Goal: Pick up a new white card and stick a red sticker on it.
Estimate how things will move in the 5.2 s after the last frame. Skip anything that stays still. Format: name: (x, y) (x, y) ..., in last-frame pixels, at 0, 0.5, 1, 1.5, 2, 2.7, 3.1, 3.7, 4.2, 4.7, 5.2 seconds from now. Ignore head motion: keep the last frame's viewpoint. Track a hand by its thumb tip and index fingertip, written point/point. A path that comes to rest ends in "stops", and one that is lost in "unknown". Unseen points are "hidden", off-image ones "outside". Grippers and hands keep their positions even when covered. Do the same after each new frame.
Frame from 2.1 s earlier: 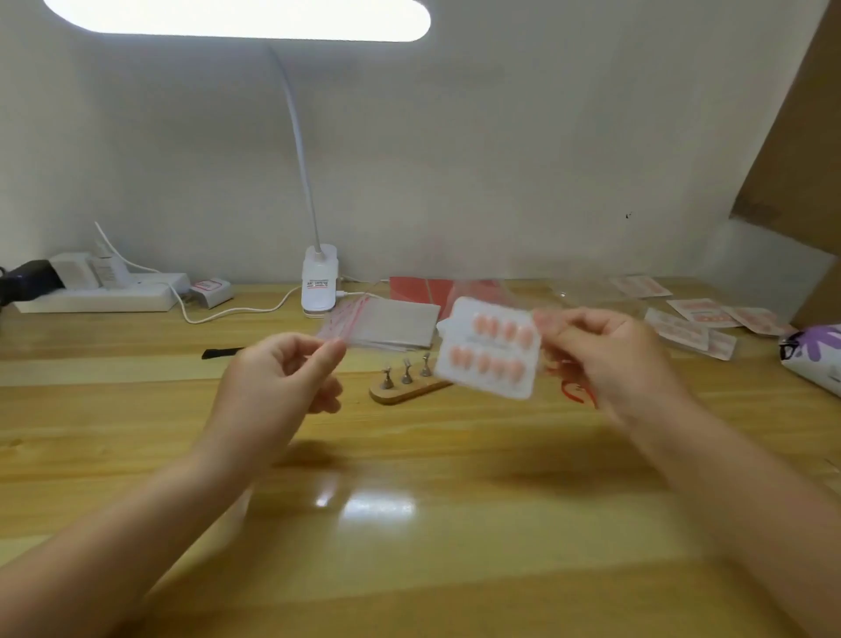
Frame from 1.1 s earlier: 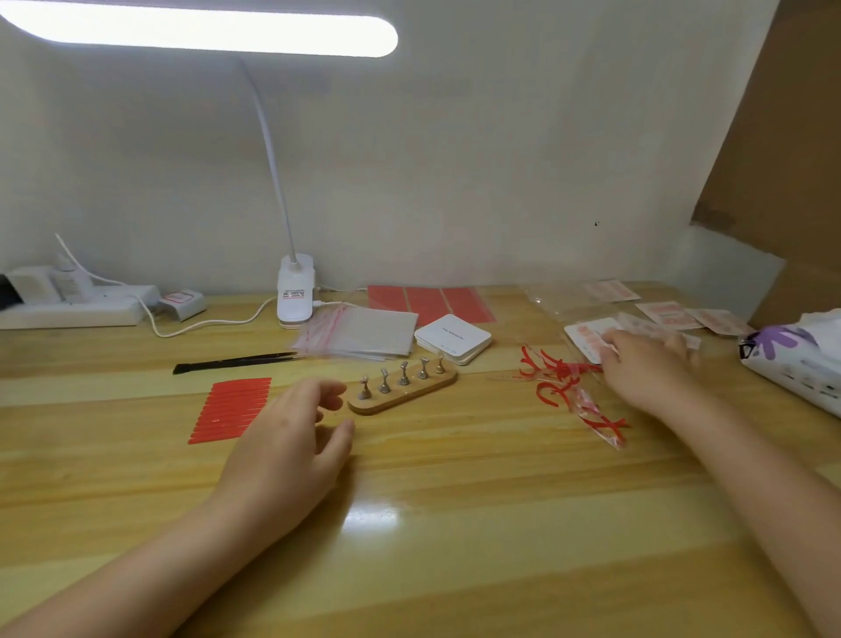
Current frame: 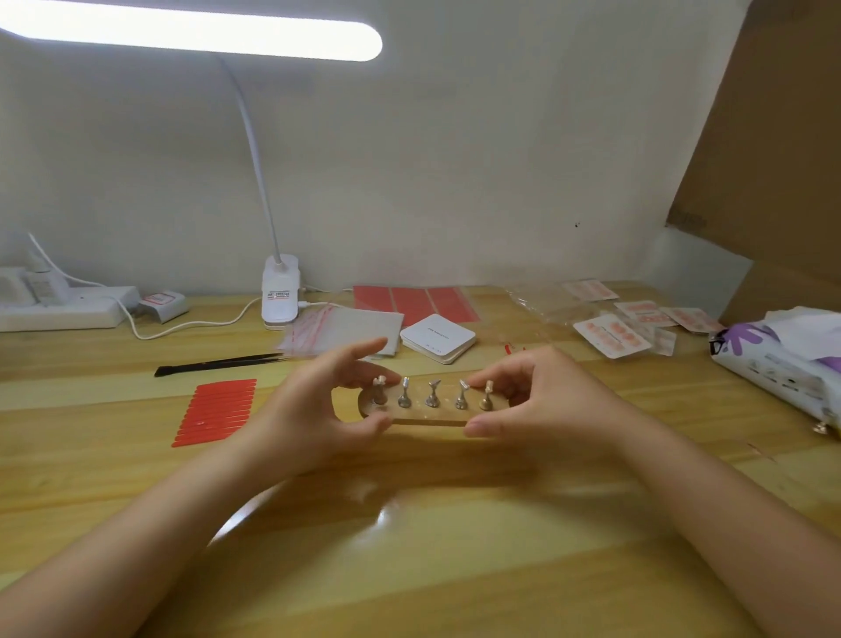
wooden display stand with bare metal pegs: (434, 409) (631, 370) (678, 404) (673, 397) (650, 401) stops
wooden display stand with pink fake nails: hidden hidden hidden hidden hidden outside outside outside outside (202, 337) (229, 341)
left hand: (385, 423)/(387, 338) (487, 346)/(465, 299) (475, 378)/(458, 334) (463, 382)/(449, 342) (390, 323)/(381, 304) outside outside outside outside (193, 362)/(161, 297) (226, 358)/(180, 320)
right hand: (461, 436)/(457, 387) (646, 394)/(663, 373) (670, 420)/(711, 423) (652, 398)/(695, 400) (419, 343)/(441, 366) (202, 384)/(215, 382) (203, 406)/(218, 401) (209, 405)/(219, 403) (238, 376)/(262, 363) (424, 326)/(428, 325) (438, 344)/(442, 359)

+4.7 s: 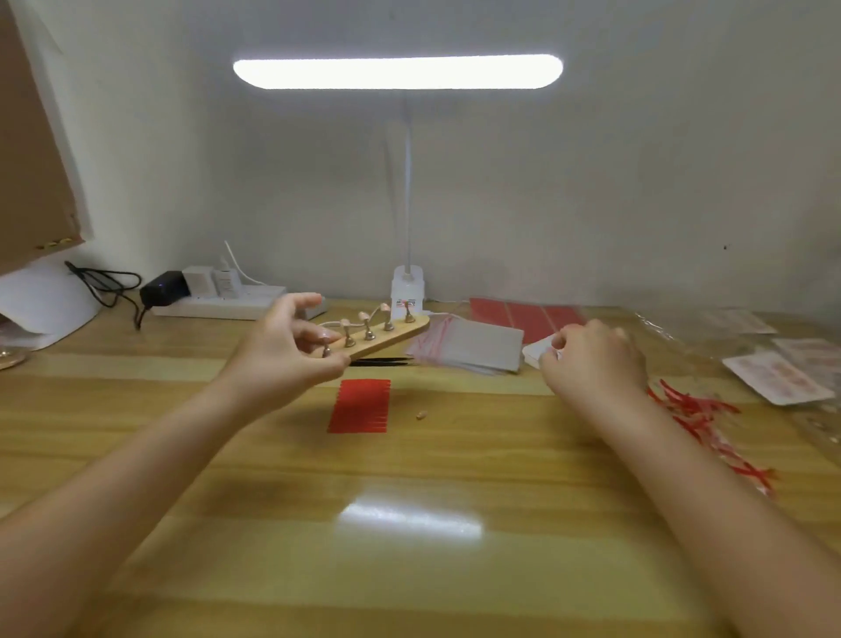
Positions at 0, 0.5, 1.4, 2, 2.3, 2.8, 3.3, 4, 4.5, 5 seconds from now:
wooden display stand with pink fake nails: (371, 339) (393, 345) (504, 415) stops
white Handmade Nail card: (547, 349) (558, 352) (529, 358) (536, 410) (539, 438) (535, 474) (511, 431) (503, 406) (498, 457) (505, 451)
left hand: (348, 359)/(325, 300) (370, 358)/(335, 320) (458, 422)/(442, 353) (437, 390)/(428, 342) (399, 380)/(396, 336) (453, 392)/(451, 404) (467, 405)/(458, 370) (449, 382)/(449, 354) (455, 426)/(453, 420) (408, 397)/(328, 372)
right hand: (555, 346)/(555, 345) (564, 365)/(566, 381) (563, 374)/(561, 351) (561, 366)/(552, 354) (546, 382)/(540, 366) (519, 414)/(521, 414) (537, 396)/(519, 385) (531, 402)/(536, 367) (502, 454)/(513, 430) (515, 435)/(505, 419)

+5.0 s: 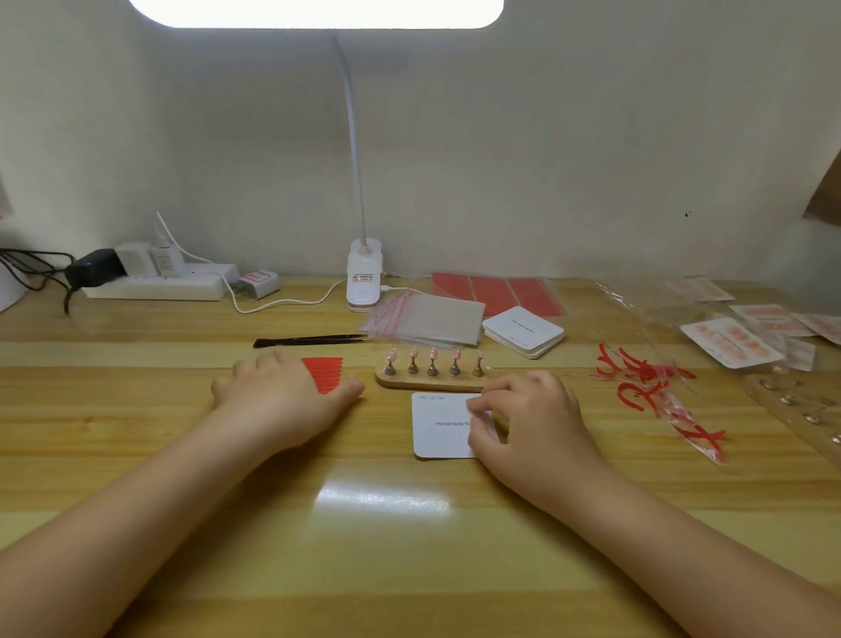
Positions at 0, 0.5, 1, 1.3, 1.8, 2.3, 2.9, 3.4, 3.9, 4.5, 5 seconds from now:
white Handmade Nail card: (452, 425) (456, 423) (456, 423) (456, 423) (456, 423) (456, 423) (456, 423) (456, 423) (446, 429) (463, 346) (434, 308)
sheet of red sticker strips: (315, 375) (333, 369) (328, 283) (413, 303) (452, 355) (329, 266) (292, 426) stops
single red sticker strip: hidden hidden hidden hidden (475, 357) (487, 335) (449, 352) (420, 354) (424, 403) (395, 301) (437, 253)
left hand: (361, 375)/(277, 352) (357, 374)/(312, 364) (339, 328)/(332, 244) (410, 339)/(415, 224) (449, 383)/(446, 316) (338, 314)/(294, 250) (409, 322)/(421, 322) (413, 356)/(414, 370) (415, 397)/(414, 410) (389, 312)/(391, 319) (424, 256)/(430, 272)
right hand: (470, 409)/(461, 393) (470, 408)/(465, 389) (483, 389)/(472, 375) (486, 296)/(481, 258) (469, 330)/(464, 318) (492, 301)/(494, 302) (487, 327)/(467, 339) (484, 359)/(472, 353) (442, 437)/(486, 381) (487, 343)/(485, 329) (453, 294)/(449, 288)

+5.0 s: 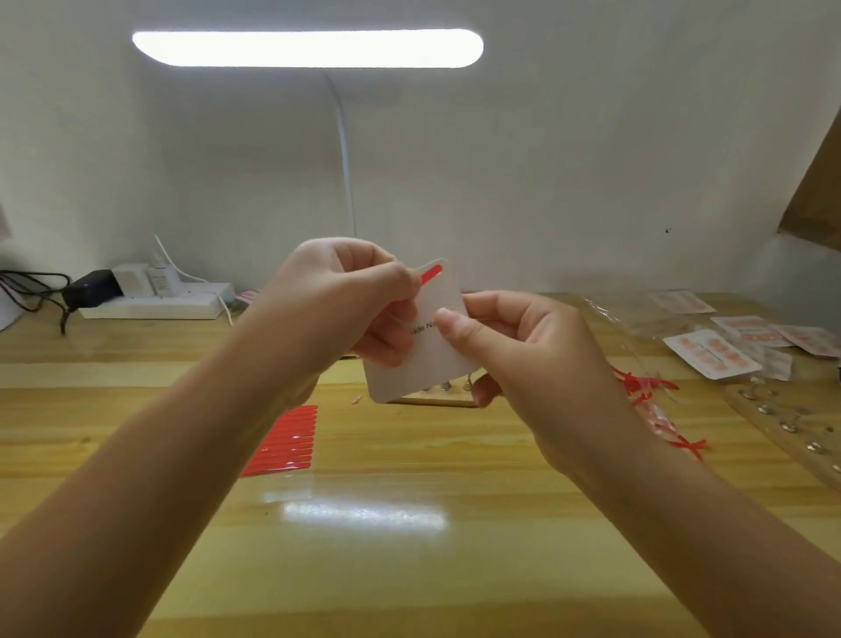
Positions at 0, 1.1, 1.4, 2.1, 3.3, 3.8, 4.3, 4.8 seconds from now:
white Handmade Nail card: (420, 330) (422, 342) (421, 354) (420, 358) (428, 368) (440, 348) (438, 334) (435, 331)
single red sticker strip: (424, 276) (393, 283) (414, 307) (430, 323) (440, 334) (441, 322) (440, 304) (439, 291)
left hand: (412, 279)/(418, 295) (397, 285)/(390, 297) (411, 307)/(403, 325) (431, 315)/(420, 333) (437, 326)/(432, 349) (429, 326)/(416, 294) (420, 299)/(421, 295) (405, 265)/(360, 257)
right hand: (440, 314)/(437, 309) (457, 325)/(439, 307) (445, 335)/(433, 319) (438, 336)/(432, 329) (447, 325)/(443, 336) (465, 307)/(463, 319) (477, 302)/(471, 314) (480, 292)/(468, 311)

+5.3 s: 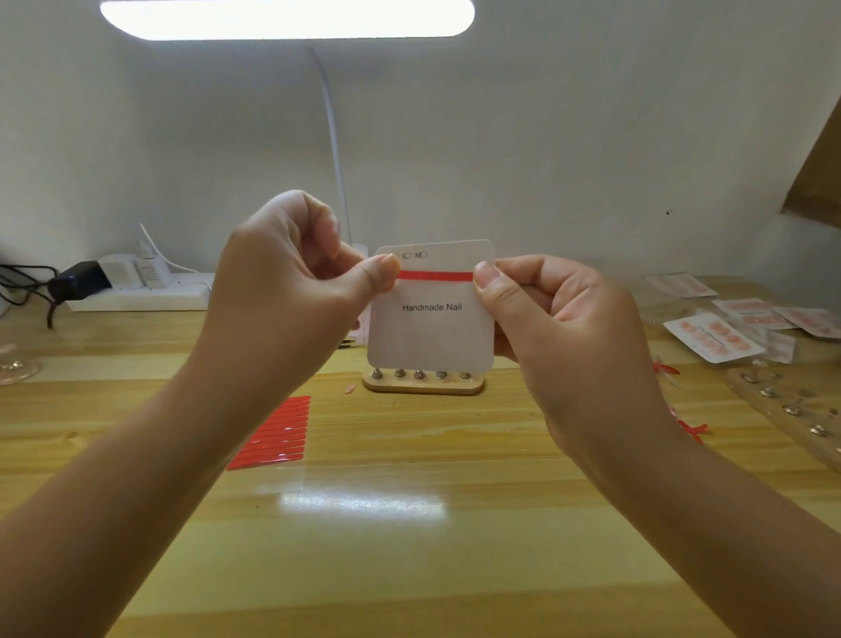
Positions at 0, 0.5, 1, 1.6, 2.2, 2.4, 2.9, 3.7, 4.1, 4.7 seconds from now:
white Handmade Nail card: (431, 308) (428, 311) (438, 317) (432, 322) (421, 319) (409, 331) (405, 343) (413, 348) (416, 351) (421, 343)
single red sticker strip: (432, 276) (430, 281) (437, 289) (433, 296) (430, 293) (412, 305) (401, 320) (393, 334) (394, 337) (421, 319)
left hand: (392, 258)/(333, 251) (404, 273)/(341, 262) (386, 278)/(407, 295) (385, 277)/(417, 293) (395, 263)/(379, 201) (429, 292)/(429, 247) (439, 308)/(436, 263) (440, 313)/(439, 311) (445, 310)/(443, 308) (438, 315)/(443, 275)
right hand: (479, 262)/(463, 283) (469, 277)/(457, 282) (483, 287)/(471, 288) (476, 299)/(468, 299) (469, 305)/(454, 293) (453, 312)/(430, 298) (441, 317)/(418, 311) (444, 317)/(422, 311) (445, 320)/(417, 313) (461, 310)/(437, 306)

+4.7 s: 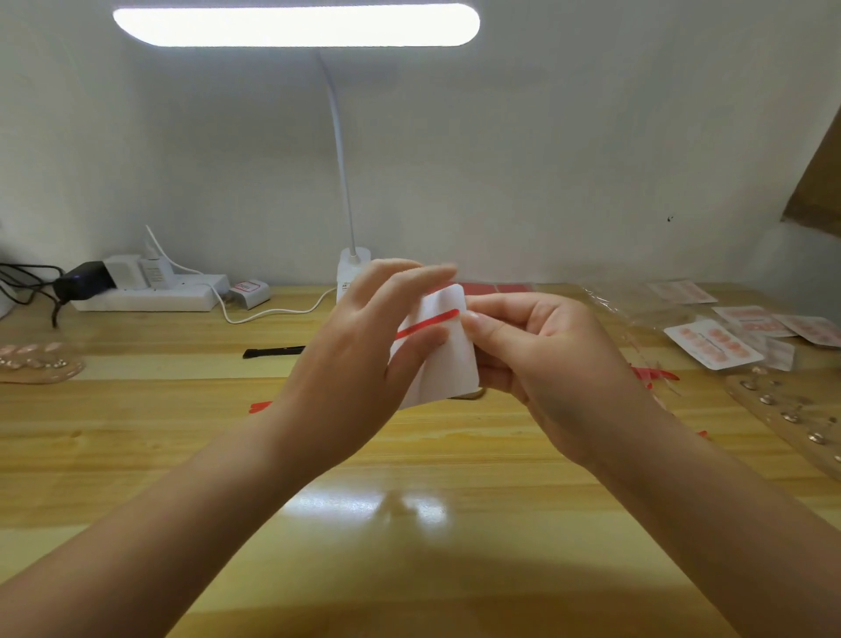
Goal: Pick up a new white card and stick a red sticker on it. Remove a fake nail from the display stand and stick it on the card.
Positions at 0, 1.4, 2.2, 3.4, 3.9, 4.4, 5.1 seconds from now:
wooden display stand with pink fake nails: (429, 388) (429, 388) (429, 388) (429, 388) (429, 388) (422, 383) (460, 381)
white Handmade Nail card: (426, 347) (421, 350) (456, 349) (433, 445) stops
single red sticker strip: (424, 324) (408, 325) (344, 313) (598, 355) stops
left hand: (440, 319)/(446, 280) (419, 302)/(411, 303) (332, 313)/(317, 303) (614, 326)/(588, 328) (546, 291)/(549, 302) (352, 377)/(352, 319) (444, 403)/(415, 329)
right hand: (463, 315)/(440, 311) (456, 321)/(435, 316) (496, 335)/(482, 331) (480, 400)/(503, 429) (472, 389)/(490, 420) (480, 374)/(485, 374) (447, 382)/(443, 390)

